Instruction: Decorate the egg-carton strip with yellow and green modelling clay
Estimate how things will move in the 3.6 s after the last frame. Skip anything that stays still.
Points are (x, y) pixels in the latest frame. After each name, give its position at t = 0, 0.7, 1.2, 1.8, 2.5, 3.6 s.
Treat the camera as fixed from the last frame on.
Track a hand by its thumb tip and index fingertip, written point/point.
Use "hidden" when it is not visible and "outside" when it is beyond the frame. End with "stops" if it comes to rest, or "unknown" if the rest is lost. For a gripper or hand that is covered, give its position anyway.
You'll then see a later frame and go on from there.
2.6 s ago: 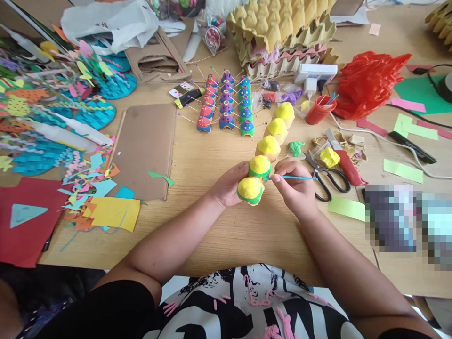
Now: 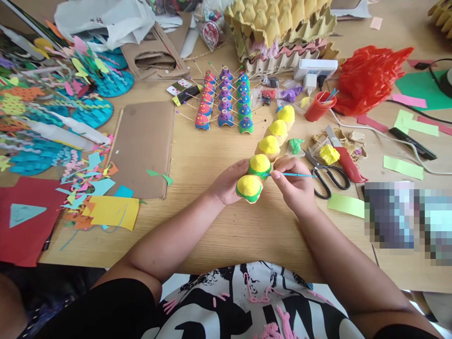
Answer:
thin blue sculpting tool: (294, 174) (289, 177) (291, 182) (287, 180) (289, 184) (291, 185)
right hand: (273, 171)/(279, 176) (271, 172)/(267, 173) (268, 172)/(267, 178) (268, 176)/(263, 174) (267, 179)/(264, 181) (263, 179)/(265, 182)

